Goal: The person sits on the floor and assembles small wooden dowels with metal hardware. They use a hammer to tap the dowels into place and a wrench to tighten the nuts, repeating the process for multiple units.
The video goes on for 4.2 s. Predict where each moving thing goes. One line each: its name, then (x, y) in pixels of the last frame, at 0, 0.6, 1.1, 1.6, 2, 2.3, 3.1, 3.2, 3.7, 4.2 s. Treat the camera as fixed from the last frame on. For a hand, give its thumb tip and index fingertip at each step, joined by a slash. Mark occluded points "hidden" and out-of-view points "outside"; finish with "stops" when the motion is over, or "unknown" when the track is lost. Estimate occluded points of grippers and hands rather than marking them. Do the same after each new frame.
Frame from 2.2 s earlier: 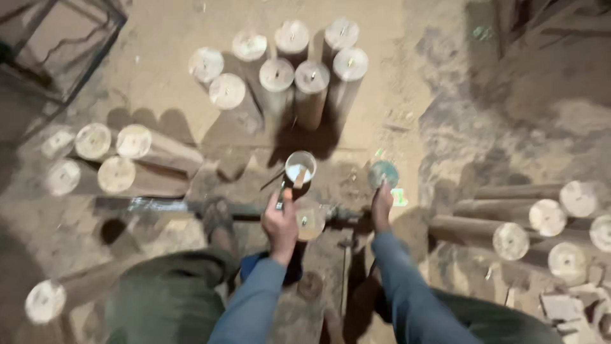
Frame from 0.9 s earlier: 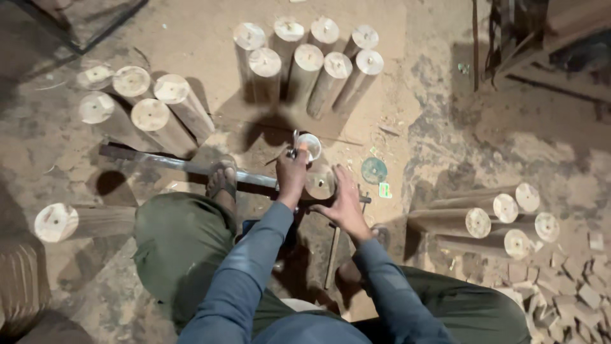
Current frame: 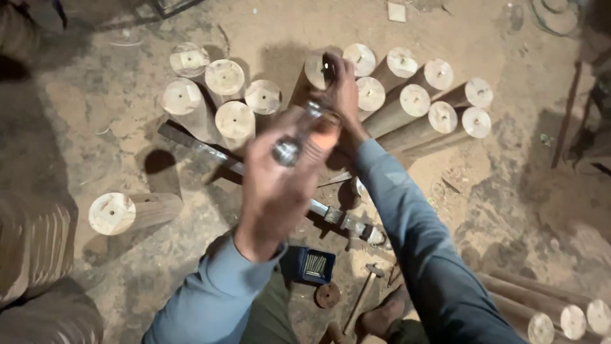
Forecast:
wooden cylinder with bolt fitted: (312, 79) (297, 90) stops
wooden cylinder with drilled hole: (263, 101) (263, 101) (251, 101) (394, 166) (437, 289) (429, 278) (387, 268) (391, 258) stops
pair of steel wrenches: (298, 139) (402, 258) (395, 322) outside outside (378, 208) (380, 223) (385, 224) (390, 228) (384, 224)
bar clamp's metal screw handle: (448, 343) (448, 343) (448, 343) (448, 343) (448, 343) (448, 343) (448, 343) (448, 343) (408, 283) (419, 274)
left hand: (329, 138)/(336, 142) (413, 270)/(398, 236) (427, 258)/(411, 241) outside outside (384, 223)/(377, 214) (386, 228)/(374, 219) (393, 231)/(376, 224) (403, 230)/(386, 227) (392, 228)/(382, 227)
right hand: (314, 89)/(329, 49) (289, 81)/(293, 76) (249, 115)/(262, 72) (369, 219)/(504, 119) (448, 286)/(522, 253) (433, 282)/(487, 271) (381, 281)/(411, 249) (382, 276)/(417, 245) (390, 273)/(406, 275) (421, 261)/(417, 259)

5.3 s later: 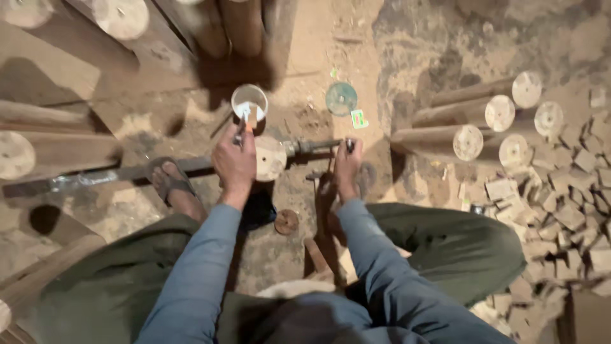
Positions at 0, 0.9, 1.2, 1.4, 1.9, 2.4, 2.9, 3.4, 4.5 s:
pair of steel wrenches: (241, 130) (243, 130) (242, 135) (239, 134) (240, 133) (244, 129) (245, 140) (211, 134) (219, 190)
bar clamp's metal screw handle: (347, 146) (358, 138) (339, 125) (335, 120) (337, 132) (340, 152) (347, 160) (332, 142) (332, 142)
left hand: (248, 128)/(245, 133) (249, 130)/(247, 132) (248, 132)/(246, 137) (247, 130)/(244, 137) (250, 128)/(247, 128) (249, 128)/(247, 130) (255, 139)/(250, 135) (210, 113)/(216, 124) (225, 177)/(229, 191)
right hand: (344, 145)/(346, 144) (353, 137)/(356, 139) (336, 101)/(339, 100) (342, 121)/(348, 114) (336, 149)/(333, 153) (337, 175)/(339, 177) (345, 149)/(341, 156) (296, 185)/(290, 198) (261, 182)/(261, 179)

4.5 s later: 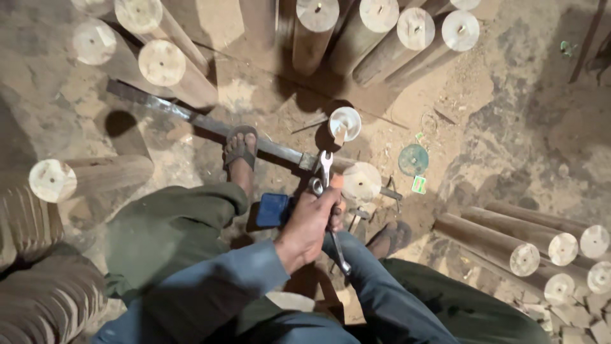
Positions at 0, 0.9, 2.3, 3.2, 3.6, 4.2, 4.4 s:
pair of steel wrenches: (327, 201) (340, 214) (403, 239) (380, 188) (382, 187) (398, 234) (402, 239)
brass-coloured threaded bolt with nuts: hidden hidden (443, 246) hidden hidden (453, 234) (450, 242)
left hand: (340, 192)/(336, 206) (358, 182)/(362, 178) (432, 218)/(431, 211) (415, 186)/(416, 183) (415, 187)/(419, 189) (429, 208)/(422, 217) (444, 221)/(421, 222)
right hand: (315, 196)/(314, 192) (343, 211)/(336, 192) (448, 253)/(457, 257) (394, 263)/(393, 265) (397, 269)/(396, 266) (458, 245)/(465, 244) (449, 247)/(456, 246)

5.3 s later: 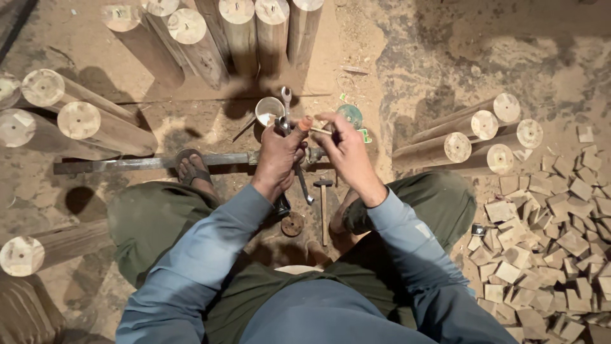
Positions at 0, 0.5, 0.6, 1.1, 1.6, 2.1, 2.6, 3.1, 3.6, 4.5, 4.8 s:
pair of steel wrenches: (293, 146) (296, 150) (297, 154) (298, 156) (285, 147) (280, 148) (291, 139) (294, 153) (290, 146) stops
brass-coloured threaded bolt with nuts: (321, 131) (318, 127) (320, 130) (299, 145) (297, 150) (303, 146) (328, 137) (331, 154) (326, 151) stops
left hand: (308, 120)/(305, 127) (294, 119)/(302, 125) (281, 119)/(294, 125) (283, 120)/(295, 125) (284, 121)/(279, 116) (277, 115)/(284, 121) (312, 130)/(306, 123) (334, 163)/(325, 150) (326, 159)/(318, 146) (318, 162)/(312, 148) (323, 164)/(316, 151)
right hand: (322, 133)/(324, 131) (321, 124)/(322, 136) (322, 133)/(321, 131) (304, 158)/(297, 145) (303, 153)/(302, 153) (315, 142)/(308, 155) (334, 142)/(331, 138) (344, 143)/(331, 152) (339, 151)/(330, 153) (330, 156)/(329, 148) (334, 158)/(335, 144)

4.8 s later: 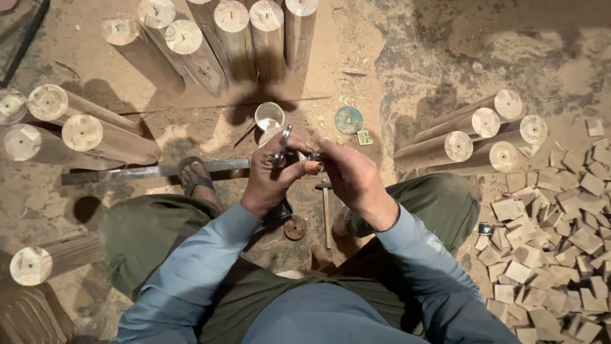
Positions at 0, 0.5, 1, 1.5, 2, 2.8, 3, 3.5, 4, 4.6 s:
right hand: (326, 161)/(325, 147) (324, 161)/(323, 149) (322, 162)/(320, 151) (322, 162)/(325, 145) (321, 164)/(320, 157) (325, 167)/(324, 157) (325, 169)/(326, 156) (321, 164)/(326, 156) (324, 160)/(314, 166) (317, 165)/(320, 152)

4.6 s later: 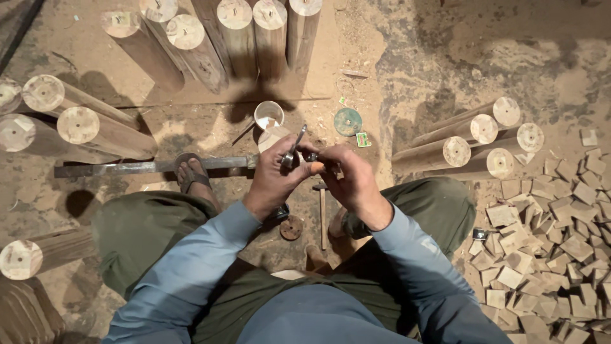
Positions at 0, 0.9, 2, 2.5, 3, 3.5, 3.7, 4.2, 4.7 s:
pair of steel wrenches: (291, 154) (287, 154) (287, 155) (287, 158) (287, 157) (137, 122) (117, 119) (124, 140) (128, 129)
brass-coloured threaded bolt with nuts: (316, 158) (317, 157) (317, 159) (315, 157) (316, 157) (310, 94) (280, 119) (280, 123) (280, 127)
left hand: (321, 167)/(315, 151) (310, 159)/(307, 151) (311, 160)/(307, 152) (311, 157)/(304, 153) (312, 157)/(306, 155) (108, 95)/(136, 100) (125, 113)/(119, 105) (142, 137)/(144, 130) (136, 128)/(143, 120)
right hand: (320, 166)/(324, 153) (321, 162)/(322, 150) (320, 164)/(323, 149) (316, 164)/(317, 151) (322, 164)/(321, 150) (308, 102)/(308, 93) (279, 120)/(278, 116) (276, 138)/(270, 131) (284, 126)/(282, 123)

